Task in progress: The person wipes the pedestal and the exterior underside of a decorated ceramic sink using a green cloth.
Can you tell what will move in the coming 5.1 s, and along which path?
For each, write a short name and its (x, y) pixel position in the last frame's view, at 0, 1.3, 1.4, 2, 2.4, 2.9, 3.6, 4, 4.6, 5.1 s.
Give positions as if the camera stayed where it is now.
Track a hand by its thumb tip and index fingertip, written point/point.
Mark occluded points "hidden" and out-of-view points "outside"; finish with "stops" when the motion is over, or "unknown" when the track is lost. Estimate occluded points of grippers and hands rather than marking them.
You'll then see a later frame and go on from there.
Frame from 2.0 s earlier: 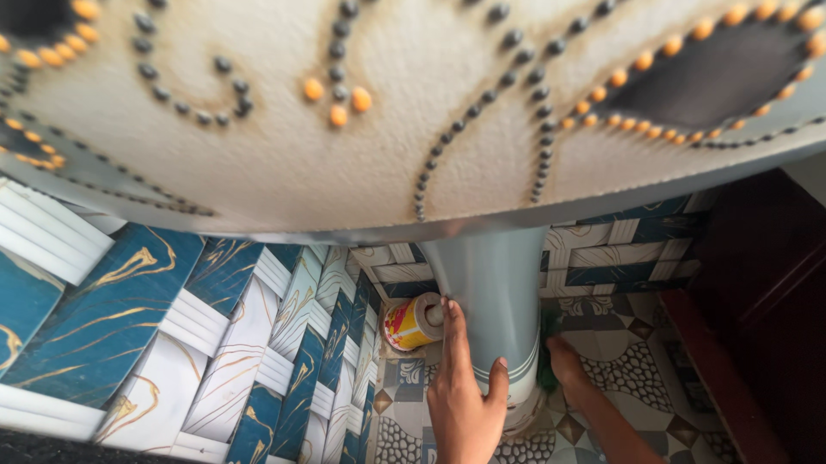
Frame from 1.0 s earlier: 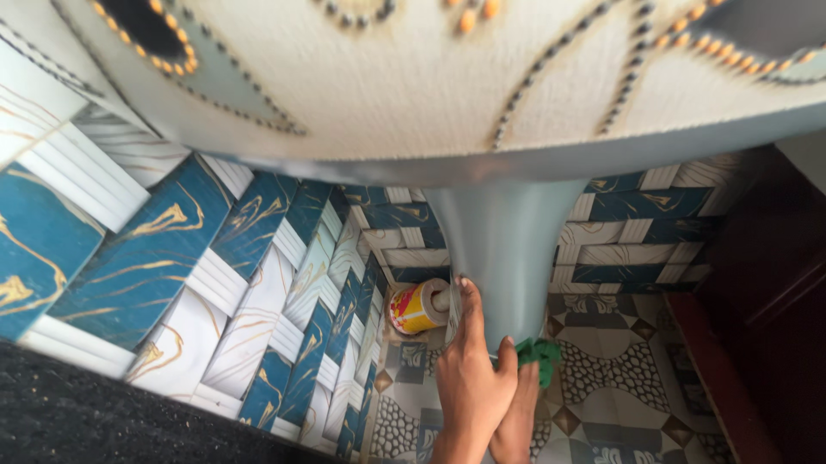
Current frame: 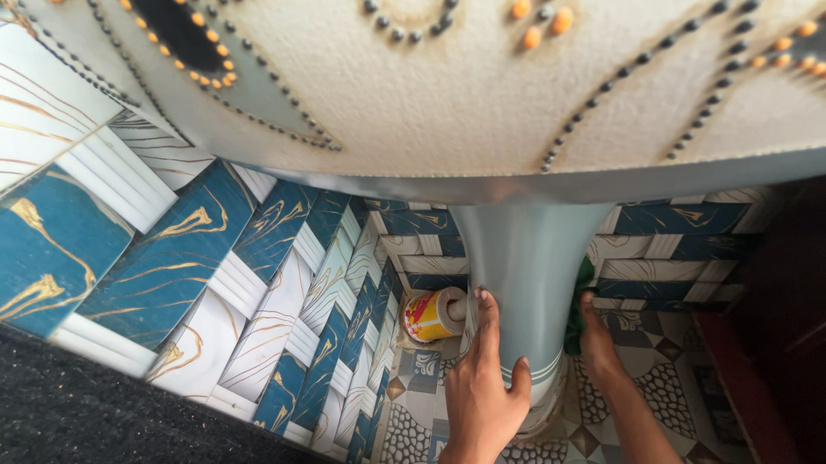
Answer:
green cloth: (580, 303) (541, 366) (540, 368) (542, 354) (544, 359) (562, 361) (583, 304) (546, 402) (573, 321) (540, 405)
left hand: (519, 363)/(482, 293) (501, 349)/(481, 285) (500, 349)/(480, 285) (502, 351)/(475, 286) (501, 350)/(476, 287) (506, 345)/(479, 286) (502, 352)/(478, 287) stops
right hand: (591, 293)/(575, 302) (512, 392)/(550, 359) (510, 392)/(549, 359) (501, 366)/(564, 314) (515, 368)/(574, 321) (537, 362)/(558, 340) (554, 311)/(588, 265) (556, 377)/(537, 382) (566, 322)/(558, 311) (558, 376)/(526, 369)

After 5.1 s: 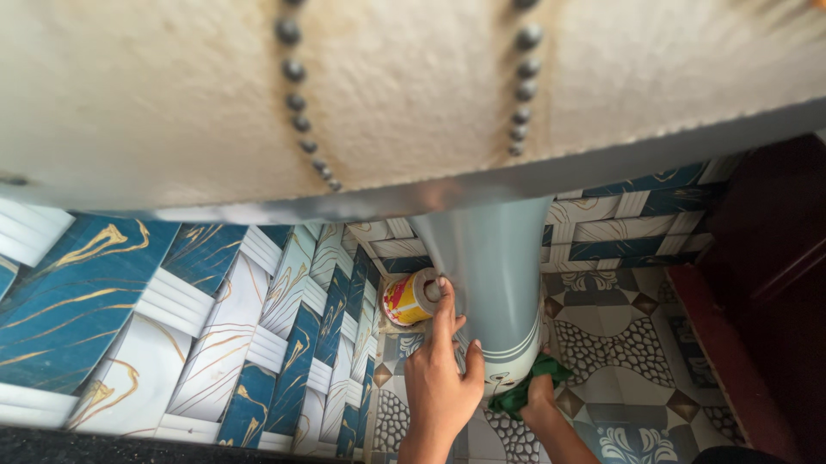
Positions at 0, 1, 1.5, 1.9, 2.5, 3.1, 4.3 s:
green cloth: (532, 382) (561, 335) (534, 330) (427, 335) (443, 297) (469, 363) (442, 269)
left hand: (474, 344)/(441, 281) (455, 330)/(448, 286) (520, 357)/(507, 318) (415, 342)/(403, 317) (452, 303)/(427, 279) (460, 365)/(445, 360) (462, 286)/(414, 247)
right hand: (547, 349)/(514, 346) (605, 302)/(548, 258) (541, 345)/(514, 330) (504, 355)/(524, 295) (505, 335)/(538, 244) (520, 324)/(537, 243) (534, 328)/(549, 243)

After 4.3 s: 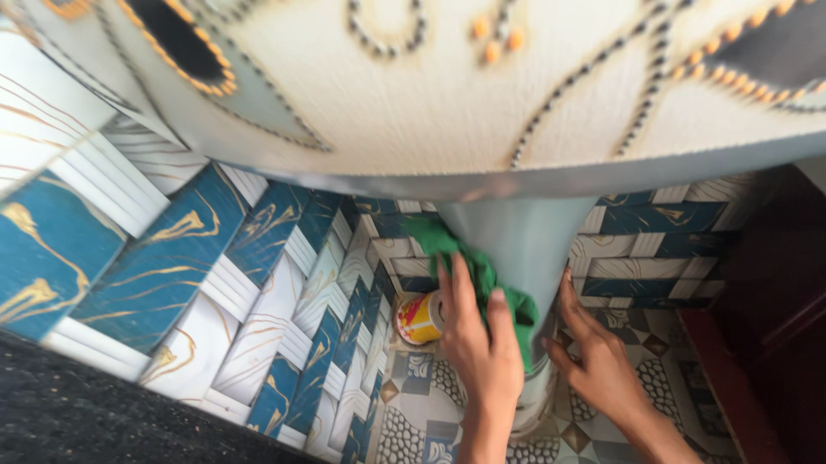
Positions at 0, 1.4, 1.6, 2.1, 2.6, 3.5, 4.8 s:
green cloth: (478, 277) (484, 384) (493, 370) (499, 374) (498, 371) (569, 240) (509, 309)
left hand: (494, 294)/(455, 256) (469, 370)/(472, 374) (485, 363)/(489, 380) (536, 385)/(464, 354) (536, 379)/(465, 355) (621, 216)/(517, 185) (561, 314)/(475, 269)
right hand: (548, 344)/(569, 269) (532, 338)/(566, 258) (532, 335)/(569, 258) (553, 339)/(562, 265) (557, 343)/(565, 264) (590, 341)/(584, 290) (632, 325)/(610, 299)

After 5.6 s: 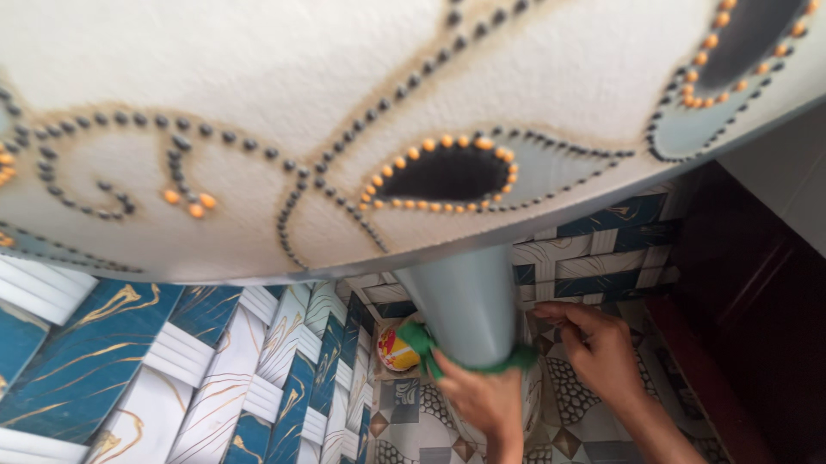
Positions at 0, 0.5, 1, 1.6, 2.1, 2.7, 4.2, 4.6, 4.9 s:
green cloth: (458, 357) (459, 286) (453, 316) (440, 308) (444, 281) (471, 260) (430, 279) (454, 336) (456, 339)
left hand: (516, 346)/(428, 345) (512, 262)/(375, 273) (519, 295)/(406, 297) (512, 285)/(394, 290) (510, 268)/(449, 258) (527, 244)/(482, 234) (439, 239)/(355, 225) (521, 324)/(423, 327) (518, 316)/(415, 325)

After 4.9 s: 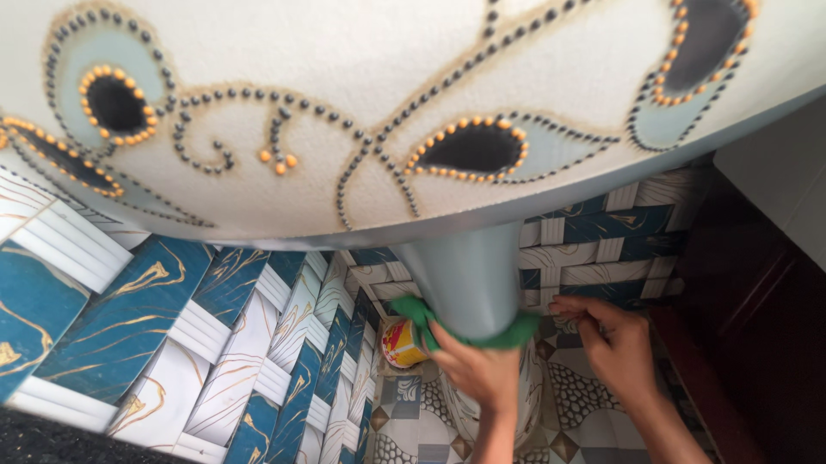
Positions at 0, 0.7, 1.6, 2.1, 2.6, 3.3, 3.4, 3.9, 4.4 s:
green cloth: (465, 331) (470, 328) (479, 260) (501, 315) (503, 314) (546, 335) (548, 330) (542, 335) (556, 319)
left hand: (524, 312)/(426, 317) (526, 309)/(430, 312) (518, 264)/(524, 230) (531, 345)/(522, 306) (489, 328)/(493, 309) (541, 378)/(489, 291) (540, 368)/(492, 306) (539, 375)/(485, 310) (519, 367)/(510, 347)
right hand: (583, 316)/(560, 298) (583, 316)/(560, 298) (591, 315)/(566, 299) (590, 318)/(567, 298) (537, 325)/(532, 290) (582, 302)/(556, 292) (587, 300)/(557, 292) (573, 326)/(546, 324) (587, 316)/(559, 308)

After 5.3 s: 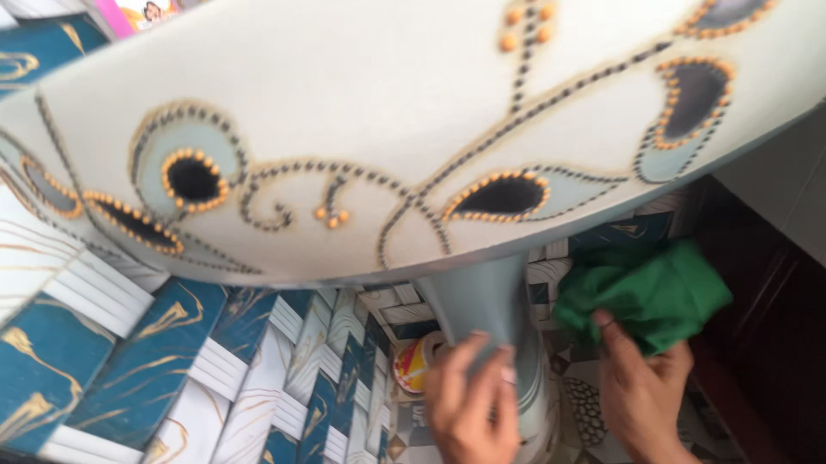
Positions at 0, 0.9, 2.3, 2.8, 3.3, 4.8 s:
green cloth: (641, 294) (588, 237) (520, 300) (445, 281) (405, 278) (553, 233)
left hand: (505, 372)/(502, 346) (437, 338)/(434, 307) (441, 342)/(433, 312) (416, 351)/(384, 323) (373, 347)/(356, 323) (499, 375)/(441, 341)
right hand: (604, 314)/(606, 302) (571, 249)/(561, 242) (507, 303)/(504, 289) (427, 301)/(402, 279) (418, 335)/(423, 302) (528, 256)/(518, 250)

